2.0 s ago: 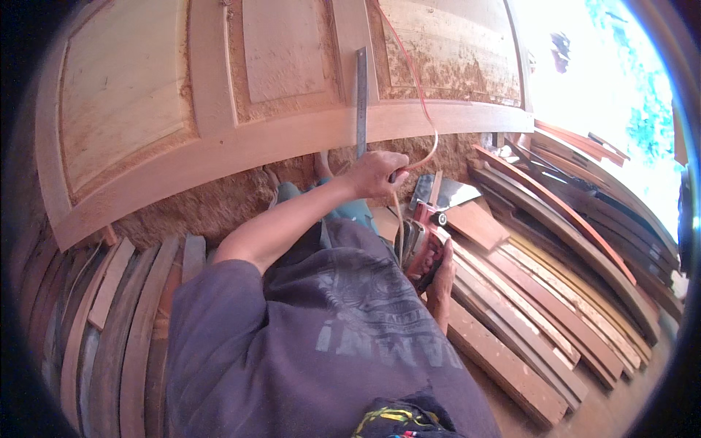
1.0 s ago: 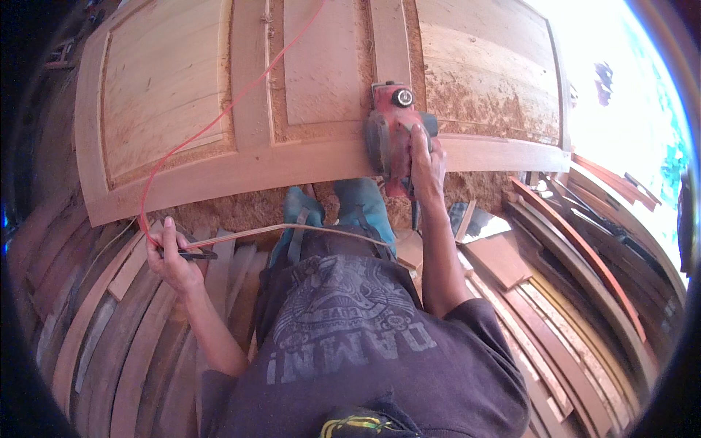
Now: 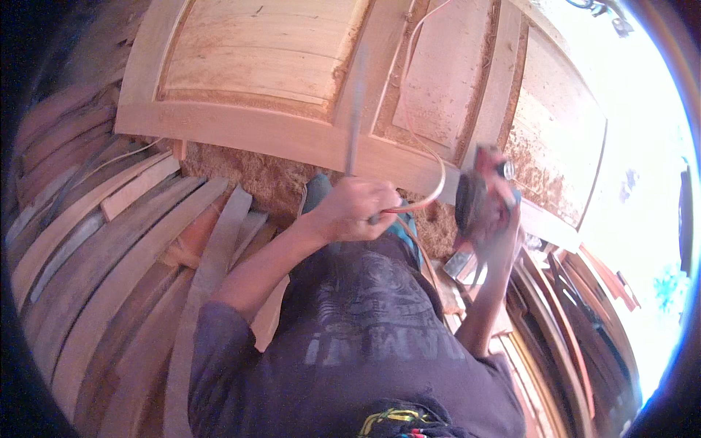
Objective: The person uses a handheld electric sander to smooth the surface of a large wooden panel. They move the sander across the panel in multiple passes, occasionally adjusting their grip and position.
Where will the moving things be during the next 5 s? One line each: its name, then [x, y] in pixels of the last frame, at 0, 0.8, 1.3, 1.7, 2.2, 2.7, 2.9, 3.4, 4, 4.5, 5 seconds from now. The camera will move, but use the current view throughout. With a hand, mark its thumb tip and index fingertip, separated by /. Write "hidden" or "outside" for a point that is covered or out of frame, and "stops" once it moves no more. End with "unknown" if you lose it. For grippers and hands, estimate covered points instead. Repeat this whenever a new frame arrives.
red electric planer/sander: [484, 199] [403, 254] [347, 172] [357, 118] [393, 16] [360, 183] [364, 160] [381, 89] [399, 46] [445, 196] [511, 215]
steel try square with black handle: [355, 131] [324, 121] [160, 156] [152, 140] [162, 157] [162, 151] [165, 141] [166, 152] [167, 182] [216, 179] [350, 239]
red and white power cord: [436, 192] [391, 181] [161, 131] [158, 137] [169, 157] [155, 114] [161, 103] [154, 121] [161, 125] [194, 127] [334, 211]
left hand: [387, 210]/[380, 208] [343, 190]/[341, 187] [174, 130]/[163, 154] [169, 137]/[159, 161] [172, 162]/[166, 185] [168, 121]/[156, 142] [173, 112]/[160, 132] [165, 131]/[156, 150] [151, 158]/[148, 174] [202, 145]/[201, 163] [345, 205]/[343, 225]
right hand: [518, 200]/[501, 196] [430, 269]/[414, 261] [360, 176]/[355, 184] [377, 108]/[365, 131] outside [372, 190]/[361, 199] [373, 170]/[366, 177] [401, 77]/[391, 96] [399, 33]/[390, 48] [447, 218]/[444, 205] [520, 230]/[517, 221]

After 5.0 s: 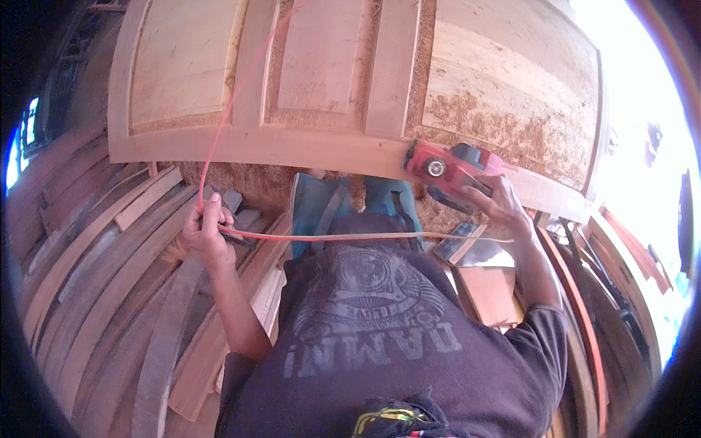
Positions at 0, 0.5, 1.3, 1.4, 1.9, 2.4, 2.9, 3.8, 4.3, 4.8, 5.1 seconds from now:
red electric planer/sander: [452, 175] [384, 151] [234, 139] [221, 140] [165, 143] [317, 141] [345, 140] [225, 140] [175, 145] [129, 150] [137, 152]
steel try square with black handle: [222, 224] [226, 251] [204, 248] [199, 247] [179, 261] [182, 244] [190, 235] [175, 217] [143, 243] [134, 251] [139, 260]
red and white power cord: [202, 203] [210, 246] [219, 236] [214, 237] [189, 233] [189, 246] [211, 235] [181, 203] [152, 230] [139, 232] [146, 252]
left hand: [212, 195]/[213, 213] [224, 258]/[222, 268] [228, 276]/[227, 277] [223, 274]/[222, 275] [195, 267]/[196, 267] [199, 281]/[194, 284] [230, 270]/[220, 275] [185, 263]/[182, 264] [155, 260]/[155, 261] [142, 259]/[145, 261] [148, 272]/[150, 274]
right hand: [464, 192]/[467, 182] [391, 163]/[404, 160] [232, 147]/[243, 132] [218, 149]/[228, 135] [157, 152]/[162, 137] [325, 144]/[329, 134] [354, 151]/[365, 142] [233, 154]/[231, 138] [167, 147]/[179, 136] [122, 156]/[122, 146] [123, 151]/[138, 144]

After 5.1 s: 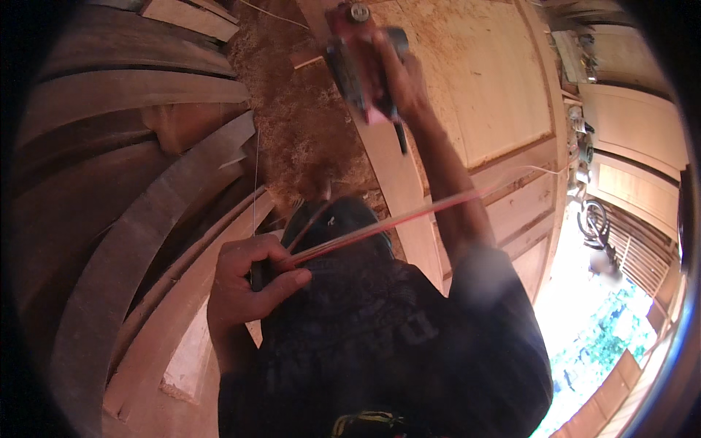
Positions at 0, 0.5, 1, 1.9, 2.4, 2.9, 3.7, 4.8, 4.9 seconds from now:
red electric planer/sander: [366, 64] [425, 274] [418, 243] [374, 121] [331, 35] outside [402, 158] [343, 13] outside
steel try square with black handle: [256, 208] [359, 272] [371, 300] [254, 159] [206, 100] [182, 79] [253, 24] outside outside
red and white power cord: [323, 249] [377, 279] [399, 319] [336, 208] [287, 131] [253, 84] [288, 101] [218, 16] [213, 10]
left hand: [308, 279]/[290, 270] [366, 317]/[345, 309] [389, 354]/[368, 349] [315, 250]/[295, 238] [257, 168]/[247, 164] [230, 127]/[223, 125] [237, 140]/[214, 120] [177, 41]/[167, 40] [174, 34]/[164, 36]
right hand: [374, 43]/[369, 54] [430, 290]/[428, 286] [422, 258]/[418, 253] [378, 123]/[379, 122] [329, 26]/[335, 25] outside [415, 173]/[407, 184] [348, 11]/[355, 16] outside

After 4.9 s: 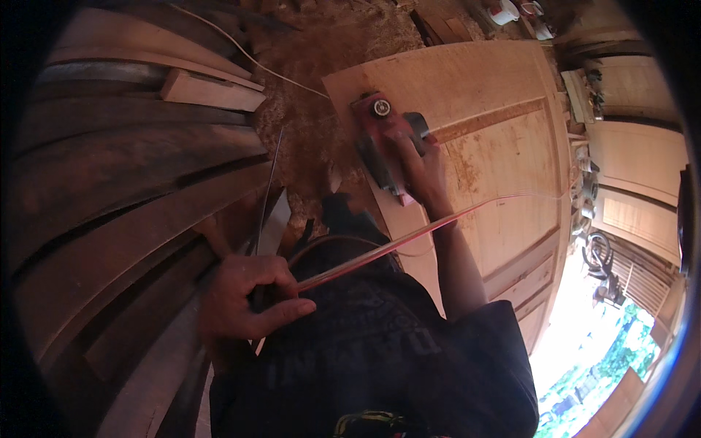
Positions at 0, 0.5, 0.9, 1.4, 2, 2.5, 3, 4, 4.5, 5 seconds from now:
red electric planer/sander: [390, 145] [369, 87] [427, 253] [418, 227] [389, 144] [368, 62] [426, 211] [331, 208] [355, 137] [448, 100]
steel try square with black handle: [266, 203] [254, 218] [323, 241] [326, 266] [272, 203] [276, 129] [412, 68] [375, 51] outside outside
red and white power cord: [329, 274] [324, 295] [375, 326] [373, 335] [338, 288] [329, 223] [435, 178] [377, 97] outside outside
left hand: [309, 311]/[290, 299] [312, 324]/[293, 314] [351, 350]/[332, 337] [354, 360]/[337, 350] [317, 318]/[300, 306] [301, 256]/[272, 243] [393, 175]/[383, 150] [345, 94]/[338, 85] outside outside
right hand: [396, 139]/[399, 136] [376, 74]/[373, 78] [437, 263]/[432, 259] [429, 234]/[431, 224] [400, 138]/[399, 138] [366, 48]/[366, 54] [436, 221]/[429, 224] [346, 236]/[332, 226] [372, 152]/[346, 157] [482, 107]/[455, 112]

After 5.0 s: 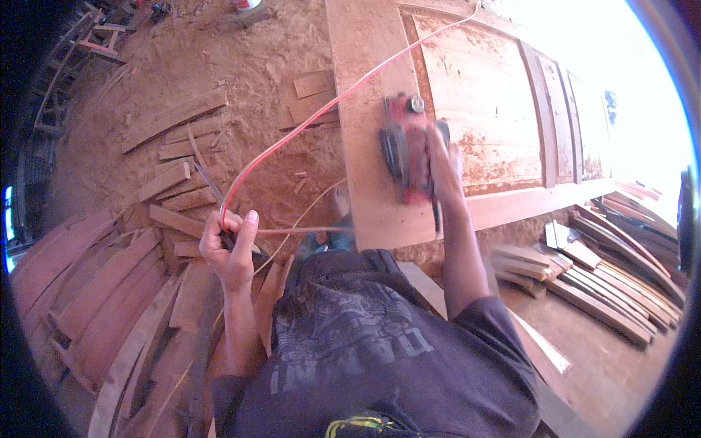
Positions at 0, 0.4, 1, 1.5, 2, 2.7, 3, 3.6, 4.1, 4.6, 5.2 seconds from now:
red electric planer/sander: [412, 150] [407, 128] [383, 230] [368, 116] [371, 21] [368, 24] [304, 26] outside [184, 30] [174, 45] [219, 120]
steel try square with black handle: [212, 192] [207, 184] [205, 181] [184, 160] [183, 50] outside outside outside outside outside outside
red and white power cord: [228, 197] [211, 192] [240, 155] [223, 166] [183, 69] outside [245, 19] [300, 53] hidden hidden [294, 73]
left hand: [250, 214]/[236, 235] [229, 204]/[217, 224] [235, 187]/[216, 203] [207, 169]/[192, 187] [180, 49]/[174, 55] outside outside outside outside [374, 26]/[400, 27] outside
right hand: [431, 123]/[422, 144] [425, 110]/[411, 133] [409, 234]/[401, 247] [405, 94]/[394, 119] [398, 19]/[389, 33] [383, 40]/[377, 53] [328, 40]/[319, 52] outside/[316, 11] [194, 44]/[188, 59] [183, 52]/[177, 60] [225, 107]/[232, 116]

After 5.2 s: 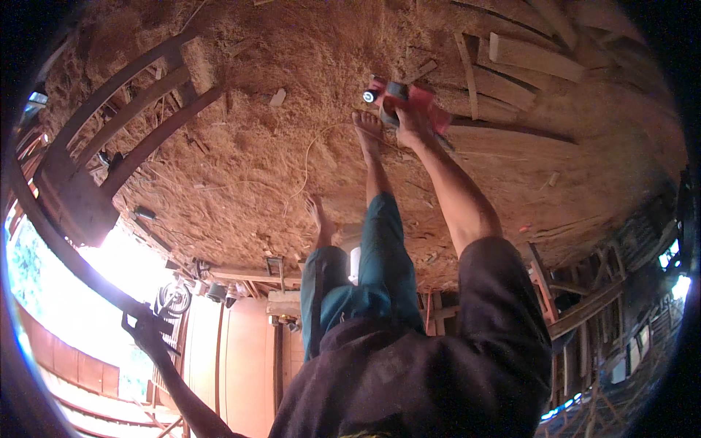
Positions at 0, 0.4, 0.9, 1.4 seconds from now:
red electric planer/sander: [405, 106] [382, 62] [372, 68] [372, 68]
steel try square with black handle: [148, 328] [142, 342] [179, 337] [166, 336]
left hand: [138, 309]/[128, 305] [133, 320]/[121, 317] [153, 299]/[134, 308] [163, 311]/[138, 302]
right hand: [399, 123]/[389, 103] [387, 83]/[377, 65] [389, 120]/[389, 104] [330, 194]/[330, 170]

